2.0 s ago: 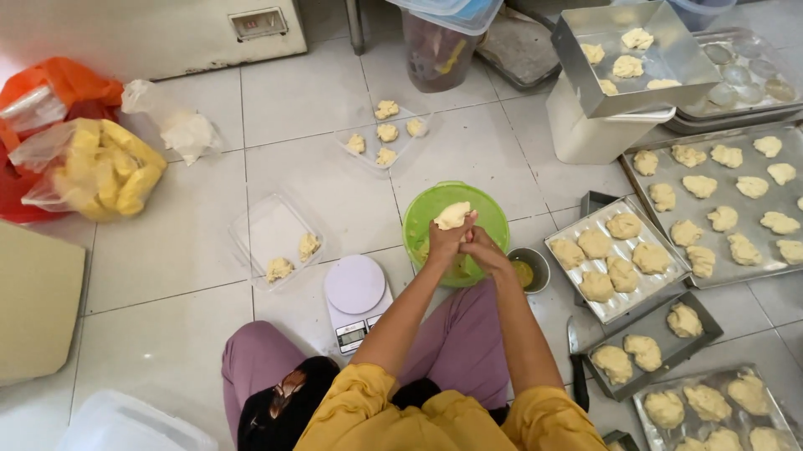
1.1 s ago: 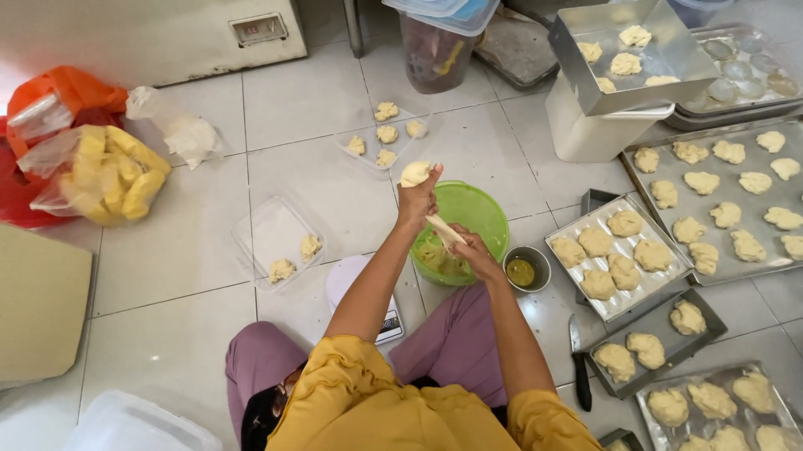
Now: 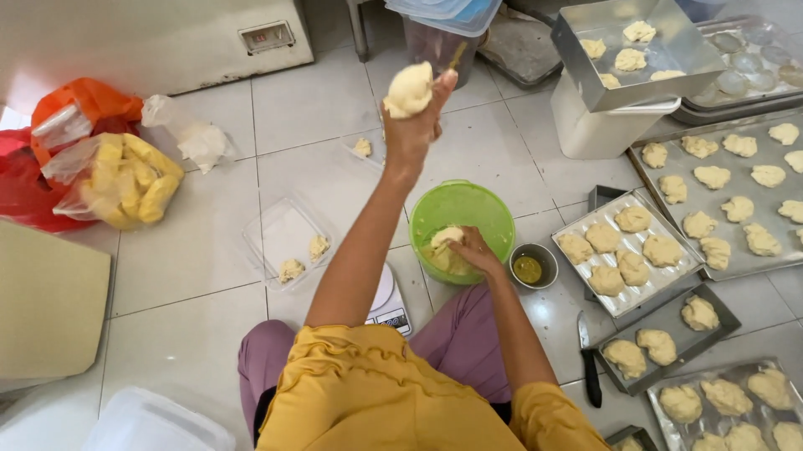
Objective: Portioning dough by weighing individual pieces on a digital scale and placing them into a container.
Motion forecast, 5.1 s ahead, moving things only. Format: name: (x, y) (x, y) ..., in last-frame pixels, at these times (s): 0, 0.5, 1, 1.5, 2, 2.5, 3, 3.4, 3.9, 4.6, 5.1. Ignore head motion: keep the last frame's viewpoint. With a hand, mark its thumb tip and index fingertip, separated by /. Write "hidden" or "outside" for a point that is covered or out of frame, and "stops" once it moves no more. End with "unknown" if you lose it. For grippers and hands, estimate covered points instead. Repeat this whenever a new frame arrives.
large dough mass: (447, 249) (449, 247) (449, 247) (449, 247) (449, 247) (449, 247) (449, 247) (449, 247) (449, 247) (470, 256) (474, 249)
small dough piece: (409, 90) (404, 225) (400, 266) (364, 261) (366, 267) (360, 270) (360, 277) stops
left hand: (449, 81)/(446, 77) (437, 246)/(423, 210) (411, 295)/(385, 237) (342, 307)/(301, 284) (275, 328)/(284, 307) (270, 330)/(281, 309) (265, 328)/(280, 309) (266, 328)/(281, 309) (264, 330)/(279, 310) (257, 330)/(273, 311) (255, 326)/(272, 308)
right hand: (449, 244)/(457, 227) (435, 217)/(427, 211) (404, 263)/(404, 255) (370, 259)/(366, 248) (378, 268)/(370, 266) (373, 268)/(366, 266) (382, 270)/(356, 258) (416, 284)/(400, 274) (438, 299)/(424, 292) (473, 238)/(465, 232) (476, 242)/(475, 229)

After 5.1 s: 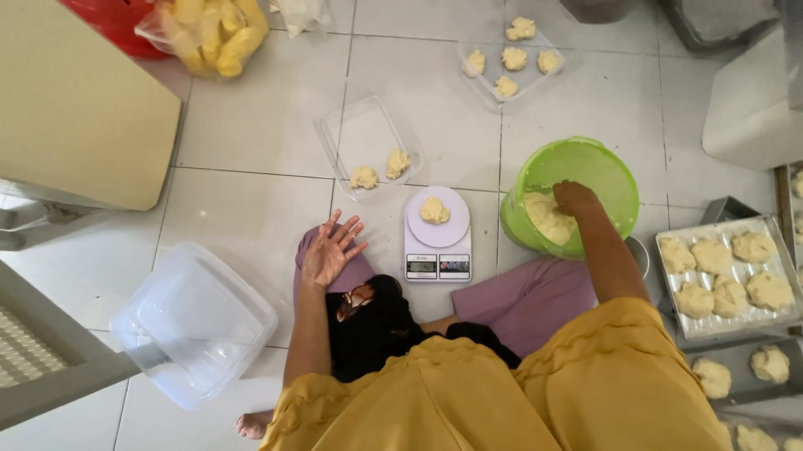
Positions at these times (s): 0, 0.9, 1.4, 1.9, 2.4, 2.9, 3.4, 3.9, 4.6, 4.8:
right hand: (555, 209)/(558, 194) (597, 202)/(599, 196) (611, 197)/(615, 191) (618, 196)/(622, 190) (560, 225)/(552, 185) (456, 220)/(432, 189) (439, 218)/(430, 198) (440, 222)/(444, 199) (450, 208)/(442, 216) (444, 221)/(446, 208)

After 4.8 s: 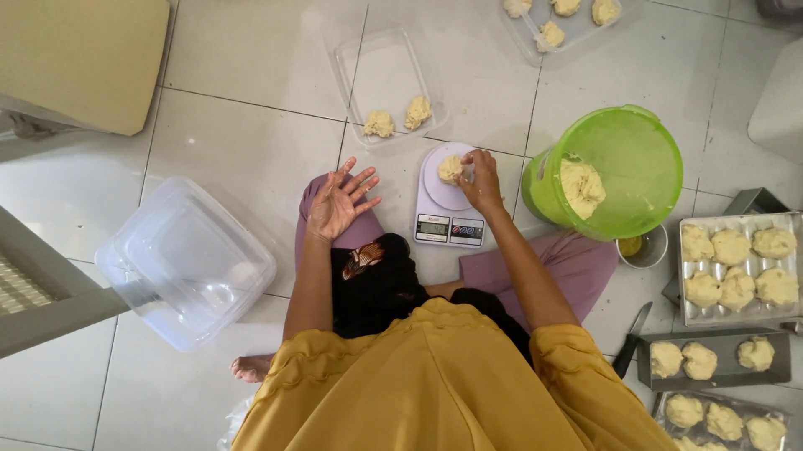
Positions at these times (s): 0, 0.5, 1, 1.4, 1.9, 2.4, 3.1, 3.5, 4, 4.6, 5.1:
small dough piece: (450, 169) (452, 169) (452, 169) (452, 169) (452, 169) (452, 169) (452, 169) (452, 169) (440, 164) (448, 137) (384, 76)
right hand: (459, 177)/(463, 163) (471, 165)/(471, 140) (493, 167)/(492, 146) (478, 176)/(475, 172) (548, 153)/(542, 153) (587, 190)/(578, 168) (637, 179)/(637, 168) (574, 154)/(575, 138) (449, 177)/(437, 155) (451, 147)/(451, 129) (389, 94)/(379, 66)

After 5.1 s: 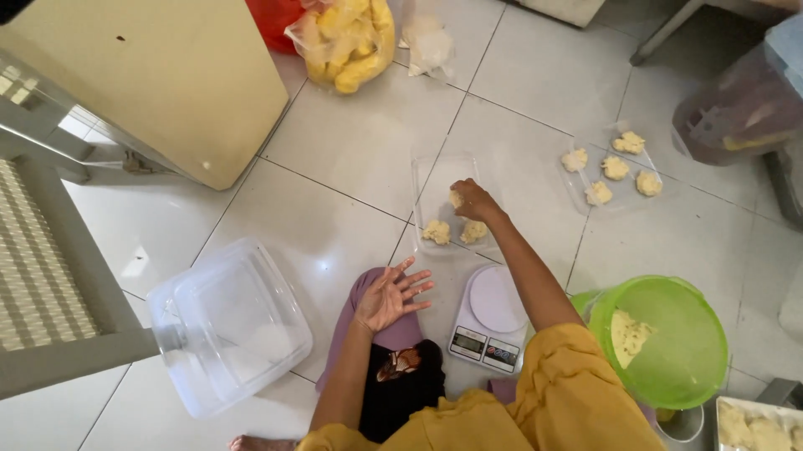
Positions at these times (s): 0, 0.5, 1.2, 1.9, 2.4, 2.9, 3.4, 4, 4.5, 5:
green plastic bucket: (652, 342) (652, 342) (652, 342) (652, 342) (652, 342) (652, 342) (652, 342) (652, 342) (652, 342) (610, 341)
large dough mass: (627, 337) (627, 337) (627, 337) (627, 337) (627, 337) (618, 336) (615, 324) (608, 333) (603, 322) (593, 323)
left hand: (387, 265)/(411, 258) (384, 268)/(411, 262) (387, 265)/(415, 259) (398, 261)/(419, 254) outside outside (438, 417)/(435, 385) (430, 371)/(442, 362) (447, 360)/(454, 349) (576, 301)/(578, 277)
right hand: (455, 213)/(452, 188) (452, 195)/(446, 190) (458, 214)/(440, 180) (572, 307)/(569, 284) (739, 416)/(738, 402) (608, 335)/(596, 288) (636, 319)/(627, 293) (616, 350)/(625, 312) (620, 349)/(617, 324) (615, 354)/(624, 332)

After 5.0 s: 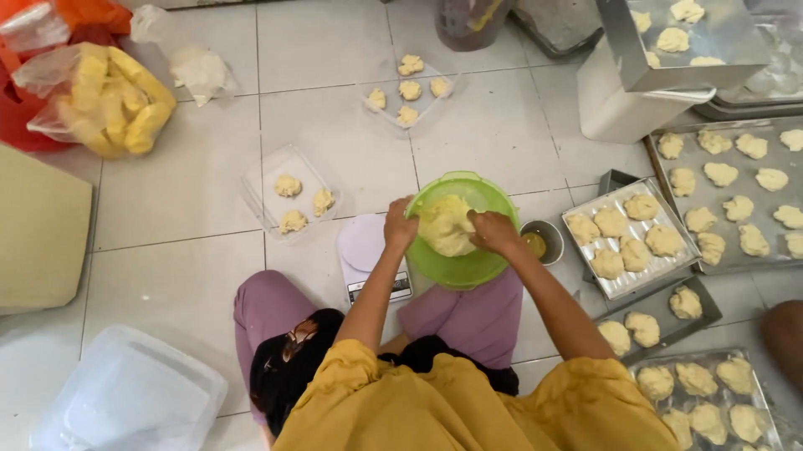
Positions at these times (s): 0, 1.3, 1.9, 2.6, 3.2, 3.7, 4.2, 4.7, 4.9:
green plastic bucket: (460, 231) (472, 225) (459, 210) (461, 195) stops
large dough mass: (447, 225) (449, 217) (440, 231) (468, 227) (458, 233) (455, 237) (456, 232) (451, 210) (449, 210)
small dough piece: hidden hidden (456, 225) (475, 200) (492, 212) (523, 208) (552, 206) (604, 199) (670, 185)
left hand: (417, 217)/(411, 198) (432, 218)/(429, 198) (411, 209)/(413, 191) (470, 232)/(467, 190) (462, 220)/(465, 214) (465, 211)/(468, 204) (467, 193)/(474, 178) (455, 180)/(457, 172) (442, 195)/(431, 180)
right hand: (474, 238)/(473, 219) (469, 236)/(472, 237) (448, 236)/(458, 230) (472, 201)/(473, 207) (501, 212)/(494, 209) (528, 210)/(521, 206) (561, 212)/(553, 208) (600, 210)/(593, 209) (649, 205)/(661, 192)

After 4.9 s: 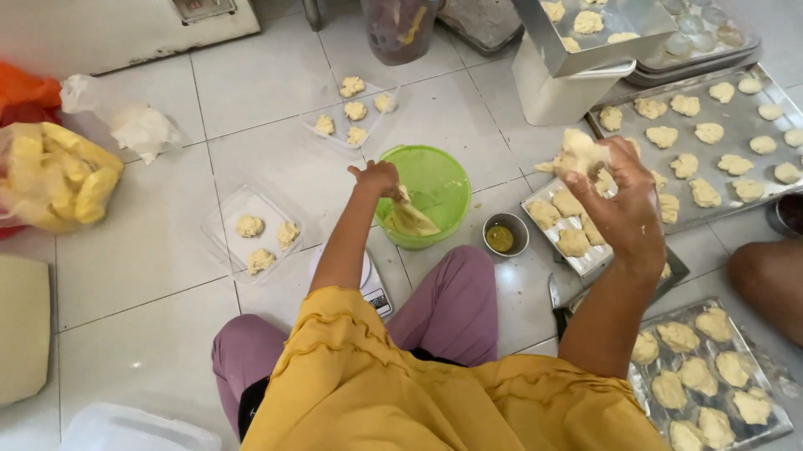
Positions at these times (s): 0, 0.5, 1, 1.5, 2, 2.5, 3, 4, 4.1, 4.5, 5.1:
large dough mass: (409, 217) (404, 212) (404, 212) (404, 212) (404, 212) (404, 212) (404, 212) (404, 212) (404, 212) (404, 212) (426, 209)
small dough piece: (580, 155) (414, 216) (345, 254) (334, 243) (337, 256) (331, 254) (337, 258) (317, 258) stops
left hand: (400, 203)/(387, 191) (366, 193)/(366, 172) (240, 320)/(246, 301) (221, 325)/(237, 305) (221, 322)/(237, 304) (222, 322)/(237, 304) (220, 323)/(236, 303) stops
right hand: (566, 177)/(574, 163) (451, 243)/(434, 220) (357, 255)/(356, 249) (352, 251)/(351, 251) (336, 253)/(342, 250) (338, 266)/(329, 243) (336, 266)/(334, 256) (342, 230)/(335, 220) (343, 230)/(337, 221) (347, 231)/(340, 228) (435, 213)/(423, 183)

